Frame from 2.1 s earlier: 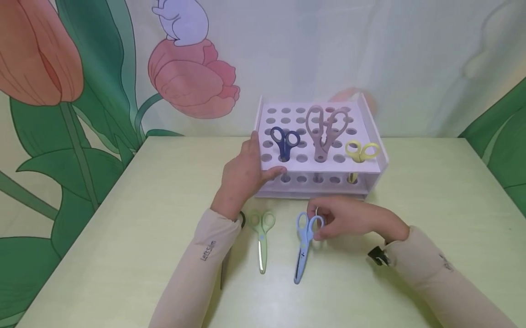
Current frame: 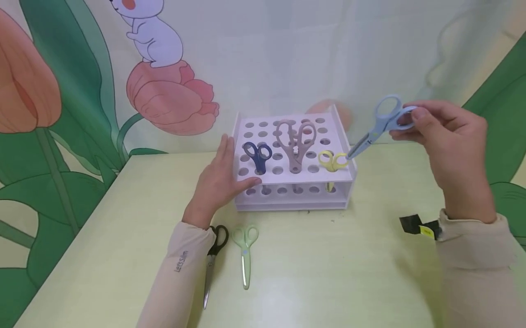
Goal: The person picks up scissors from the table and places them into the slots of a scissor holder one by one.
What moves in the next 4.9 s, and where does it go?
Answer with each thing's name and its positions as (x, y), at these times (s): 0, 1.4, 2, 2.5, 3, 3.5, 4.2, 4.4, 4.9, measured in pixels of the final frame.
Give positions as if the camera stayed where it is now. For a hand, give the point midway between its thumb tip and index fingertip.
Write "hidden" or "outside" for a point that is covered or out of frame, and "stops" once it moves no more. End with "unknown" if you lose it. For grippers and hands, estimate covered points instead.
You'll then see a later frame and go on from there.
light blue scissors: (379, 128) (344, 127) (339, 132) (333, 139) (330, 146) (325, 148) stops
left hand: (248, 159) (249, 161) (249, 162) (248, 162) (248, 163) (248, 163) (248, 162) (248, 162) (237, 156)
right hand: (394, 117) (349, 118) (343, 125) (338, 129) (333, 138) (337, 136) (327, 138) (318, 146) (305, 157)

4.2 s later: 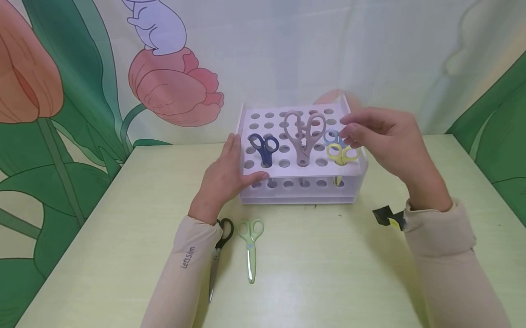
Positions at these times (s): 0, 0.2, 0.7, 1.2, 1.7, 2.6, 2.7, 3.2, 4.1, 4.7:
light green scissors: (251, 244) (251, 244) (251, 244) (251, 244) (251, 244) (251, 244) (251, 244) (250, 257) (278, 208) (329, 186)
left hand: (253, 155) (254, 155) (242, 149) stops
right hand: (337, 131) (328, 139) (314, 151) (294, 171) (277, 190) (262, 217) (259, 221) (259, 236) (274, 199) (322, 167)

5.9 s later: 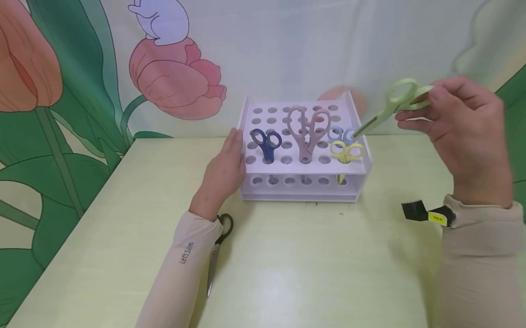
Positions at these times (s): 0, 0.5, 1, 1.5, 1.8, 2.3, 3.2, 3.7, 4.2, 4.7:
light green scissors: (390, 109) (347, 99) (311, 126) (307, 137) stops
left hand: (243, 144) (244, 143) (244, 144) (243, 144) (243, 144) (243, 144) (243, 144) (244, 144) (244, 144) (242, 157)
right hand: (411, 103) (363, 88) (318, 113) (317, 117) (329, 109) (343, 104) (339, 121) (345, 145) stops

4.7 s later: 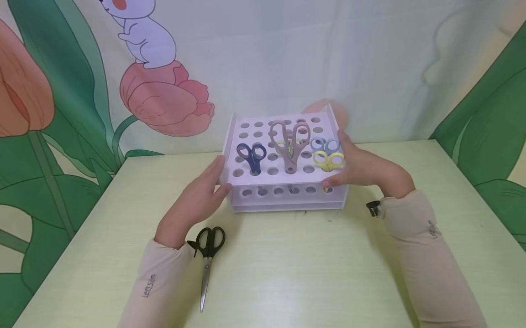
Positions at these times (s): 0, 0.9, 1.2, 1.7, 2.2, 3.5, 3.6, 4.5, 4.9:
black-handled scissors: (207, 261) (206, 260) (220, 252) (224, 238) (219, 225) (214, 212) (216, 204) (220, 140) (233, 139)
left hand: (231, 168) (208, 235) (210, 238) (208, 230) (205, 217) (206, 191) (206, 184) (201, 127) (216, 124)

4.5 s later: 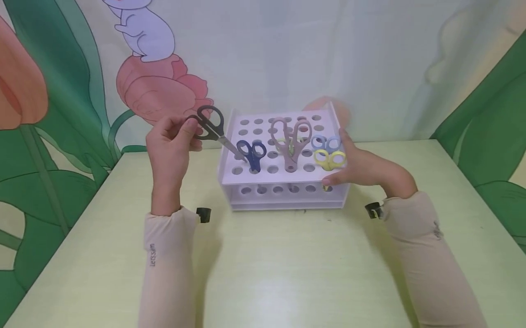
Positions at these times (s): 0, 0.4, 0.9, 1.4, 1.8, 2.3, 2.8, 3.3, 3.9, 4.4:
black-handled scissors: (221, 138) (234, 136) (248, 141) (254, 147) stops
left hand: (201, 124) (216, 120) (236, 129) (246, 135) (248, 139) (246, 141) (244, 138) (249, 144) (249, 143) (245, 140)

